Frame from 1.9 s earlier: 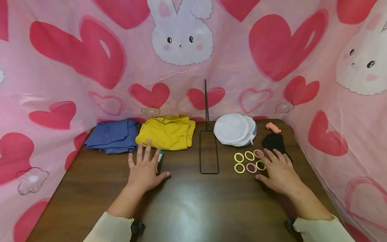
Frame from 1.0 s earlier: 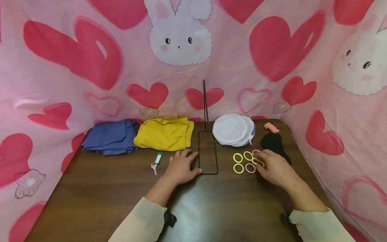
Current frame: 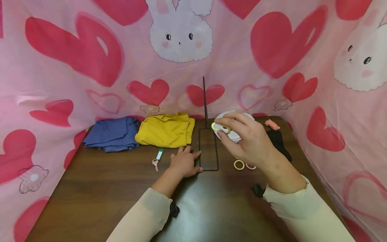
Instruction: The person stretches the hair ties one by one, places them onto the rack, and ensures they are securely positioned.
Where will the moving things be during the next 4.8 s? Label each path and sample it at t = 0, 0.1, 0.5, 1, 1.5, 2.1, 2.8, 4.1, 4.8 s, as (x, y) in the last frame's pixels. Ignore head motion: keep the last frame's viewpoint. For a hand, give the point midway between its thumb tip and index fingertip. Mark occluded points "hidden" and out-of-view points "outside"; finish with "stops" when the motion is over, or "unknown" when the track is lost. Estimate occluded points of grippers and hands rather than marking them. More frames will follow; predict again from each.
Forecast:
yellow hair tie: (220, 128) (218, 126) (212, 122) (211, 113) (209, 99) (207, 84) (203, 84) stops
right hand: (218, 128) (215, 126) (210, 123) (211, 114) (210, 99) (207, 84) (216, 90) (250, 159) (252, 166)

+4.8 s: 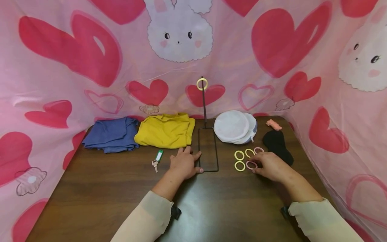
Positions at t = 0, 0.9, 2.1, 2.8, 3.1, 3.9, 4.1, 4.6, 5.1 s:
pink hair tie: (252, 165) (245, 157) (216, 133) (210, 122) (211, 116) (206, 94) (204, 87) stops
right hand: (253, 167) (243, 158) (217, 135) (211, 124) (212, 118) (206, 95) (206, 90) (209, 86) (221, 106)

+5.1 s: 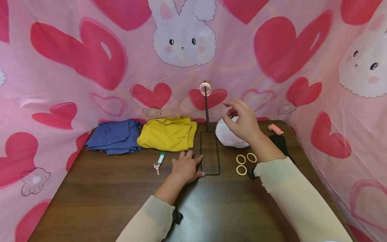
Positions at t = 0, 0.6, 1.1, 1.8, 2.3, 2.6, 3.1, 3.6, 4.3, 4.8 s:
yellow hair tie: (241, 170) (241, 170) (241, 170) (241, 170) (240, 171) (239, 168) (233, 158) (224, 143) (214, 130) (214, 119)
right hand: (224, 109) (240, 135) (241, 162) (241, 171) (240, 171) (239, 169) (230, 160) (223, 145) (215, 131) (214, 121)

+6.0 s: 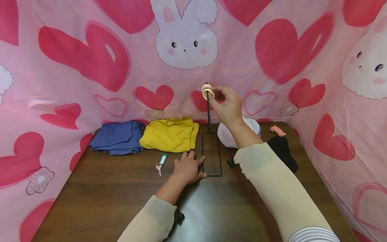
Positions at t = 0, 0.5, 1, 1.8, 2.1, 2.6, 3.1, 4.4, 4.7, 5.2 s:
yellow hair tie: (242, 160) (242, 160) (242, 160) (242, 160) (242, 160) (242, 160) (238, 157) (221, 132) (217, 128) (215, 120)
right hand: (210, 92) (220, 106) (227, 132) (239, 160) (243, 161) (242, 161) (238, 158) (222, 134) (217, 129) (215, 121)

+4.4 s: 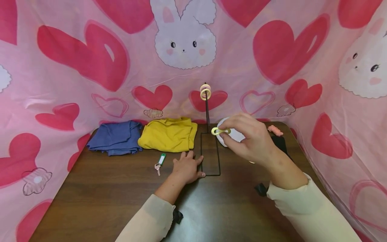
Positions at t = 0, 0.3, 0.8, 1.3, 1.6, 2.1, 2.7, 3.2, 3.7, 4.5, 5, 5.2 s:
yellow hair tie: (220, 131) (216, 128) (214, 120) (211, 106) (209, 98) (206, 95) stops
right hand: (221, 133) (216, 129) (214, 121) (212, 107) (211, 99) (210, 95) (223, 116) (234, 136) (243, 152) (252, 159) (251, 159) (248, 158)

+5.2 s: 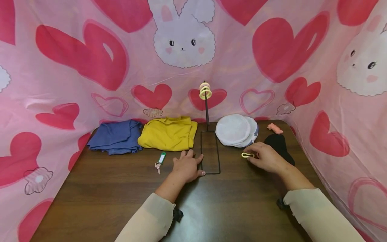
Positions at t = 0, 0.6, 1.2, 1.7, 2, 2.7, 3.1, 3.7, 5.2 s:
yellow hair tie: (248, 155) (236, 148) (224, 137) (216, 131) (215, 126) (214, 115) (212, 104) (203, 94) (203, 94)
right hand: (248, 156) (235, 150) (223, 139) (214, 134) (213, 128) (213, 116) (211, 104) (209, 95) (249, 146)

